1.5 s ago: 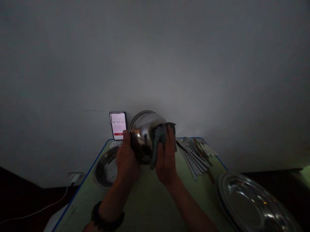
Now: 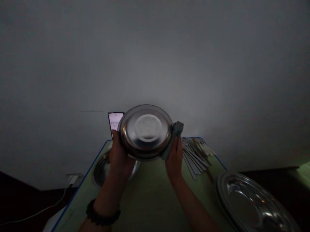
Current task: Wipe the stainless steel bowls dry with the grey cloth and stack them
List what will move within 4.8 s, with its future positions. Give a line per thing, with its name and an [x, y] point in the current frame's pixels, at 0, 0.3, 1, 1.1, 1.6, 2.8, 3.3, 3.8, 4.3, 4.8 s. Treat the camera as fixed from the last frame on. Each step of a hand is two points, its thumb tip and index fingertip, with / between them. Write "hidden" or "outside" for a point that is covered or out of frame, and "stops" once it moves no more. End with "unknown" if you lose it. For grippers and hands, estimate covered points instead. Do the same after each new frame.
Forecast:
stainless steel bowl: [146, 132] [140, 126] [147, 161] [149, 156] [144, 129] [145, 143] [149, 142] [141, 166] [143, 141] [149, 127]
grey cloth: [174, 137] [153, 142] [161, 137] [163, 135] [151, 147] [168, 138] [173, 137] [154, 142] [168, 139] [153, 144]
left hand: [115, 129]/[129, 123] [127, 129]/[139, 133] [151, 140]/[145, 160] [142, 136]/[140, 153] [126, 133]/[138, 134] [121, 131]/[135, 130] [123, 127]/[137, 132] [139, 147]/[134, 151] [117, 130]/[131, 128] [141, 137]/[146, 143]
right hand: [174, 138]/[174, 128] [153, 151]/[159, 131] [158, 149]/[157, 130] [164, 144]/[160, 129] [149, 154]/[154, 134] [173, 137]/[170, 125] [175, 136]/[176, 122] [155, 154]/[152, 135] [173, 136]/[171, 127] [148, 155]/[156, 133]

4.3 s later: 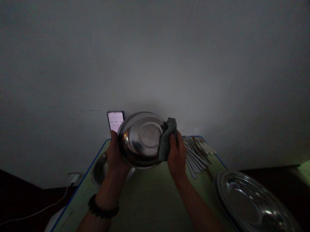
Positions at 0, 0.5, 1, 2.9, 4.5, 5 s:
stainless steel bowl: [142, 140] [147, 126] [159, 155] [149, 135] [144, 134] [148, 161]
grey cloth: [167, 137] [152, 143] [187, 130] [176, 138] hidden [177, 139]
left hand: [115, 129]/[129, 127] [139, 135]/[144, 142] [154, 147]/[146, 164] [123, 130]/[125, 132] [112, 134]/[122, 135] [123, 130]/[125, 137]
right hand: [172, 135]/[169, 125] [147, 154]/[154, 131] [185, 132]/[181, 120] [176, 130]/[168, 127] unknown

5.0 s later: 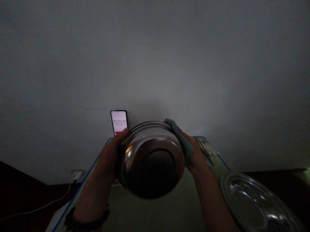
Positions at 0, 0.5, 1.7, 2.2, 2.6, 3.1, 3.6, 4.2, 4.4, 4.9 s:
stainless steel bowl: [152, 160] [146, 130] [156, 135] [161, 149] [165, 163] [171, 151] [190, 167] [189, 168] [192, 173] [197, 187]
grey cloth: [181, 139] [170, 149] [173, 160] [157, 178] [174, 181] stops
stack of nested steel bowls: [258, 204] [258, 204] [258, 204] [258, 204] [258, 204] [258, 204] [258, 204] [260, 210] [253, 211] [207, 169]
left hand: [127, 128]/[129, 136] [115, 136]/[128, 141] unknown
right hand: [178, 128]/[170, 125] [163, 141]/[158, 133] [171, 144]/[167, 139] [162, 165]/[161, 160] [179, 149]/[171, 151] [189, 152]/[194, 138] [246, 188]/[234, 168] [247, 180]/[243, 177] [245, 180]/[244, 179] [223, 153]/[221, 153]

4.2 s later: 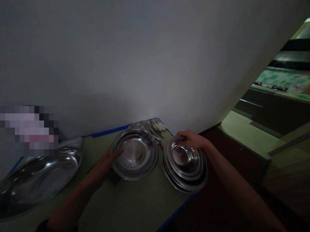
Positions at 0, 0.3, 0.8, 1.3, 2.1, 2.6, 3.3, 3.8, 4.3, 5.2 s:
stainless steel bowl: [134, 153] [136, 157] [136, 168] [145, 170] [186, 173] hidden hidden hidden hidden hidden
grey cloth: [110, 175] [110, 175] [110, 175] [110, 175] [110, 175] [110, 175] [97, 171] [82, 146] [81, 188] [65, 184]
stainless steel bowl: [41, 180] [41, 180] [41, 180] [41, 180] [41, 180] [41, 180] [41, 190] [72, 187] [96, 181] [87, 168]
stack of nested steel bowls: [185, 162] [181, 165] [147, 149] [146, 155] [188, 159] [170, 169] stops
left hand: [123, 146]/[123, 141] [123, 146]/[125, 142] [113, 147]/[114, 133] [115, 145]/[125, 141] [173, 151]/[167, 147] [142, 158]/[141, 153] [26, 170]/[26, 170] [39, 186]/[28, 192] [79, 166]/[72, 173] [55, 172]/[68, 166]
right hand: [178, 145]/[177, 143] [176, 145]/[177, 145] [158, 130]/[158, 130] [152, 136]/[151, 131] [189, 140]/[187, 139] [169, 143]/[169, 134] [96, 180]/[96, 166] [108, 137]/[109, 136] [85, 177]/[85, 172] [78, 193]/[83, 196]

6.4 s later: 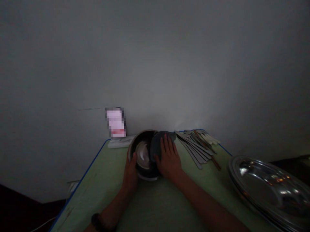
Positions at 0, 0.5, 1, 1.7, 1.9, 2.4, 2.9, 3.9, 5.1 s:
grey cloth: [161, 144] [157, 135] [158, 137] [159, 140] [161, 138] [157, 145] [160, 143] [161, 133] [161, 129]
stainless steel bowl: [147, 155] [151, 158] [155, 161] [162, 167] [162, 166] [161, 169] [164, 171] [158, 146] [157, 141]
left hand: [135, 150]/[135, 144] [136, 149]/[140, 145] [138, 150]/[142, 147] [146, 154]/[148, 150] [145, 153]/[148, 149] [145, 155]/[148, 149] [149, 158]/[149, 150] [147, 145]/[147, 137] [145, 137]/[149, 129]
right hand: [155, 158]/[161, 141] [156, 135]/[160, 126] unknown

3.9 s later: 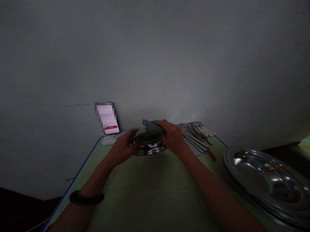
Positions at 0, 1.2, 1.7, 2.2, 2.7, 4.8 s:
grey cloth: [153, 128] [154, 124] [160, 137] [149, 126] [160, 127] [157, 125]
stainless steel bowl: [149, 142] [148, 137] [144, 137] [148, 137] [143, 133] hidden
left hand: [139, 141]/[140, 133] [138, 133]/[143, 124] [133, 139]/[133, 144] [142, 132]/[146, 121] [132, 132]/[134, 126] unknown
right hand: [162, 130]/[153, 124] [161, 129]/[153, 122] [158, 132]/[158, 131] [159, 128]/[148, 122] [157, 129]/[156, 128] [156, 127]/[160, 118]

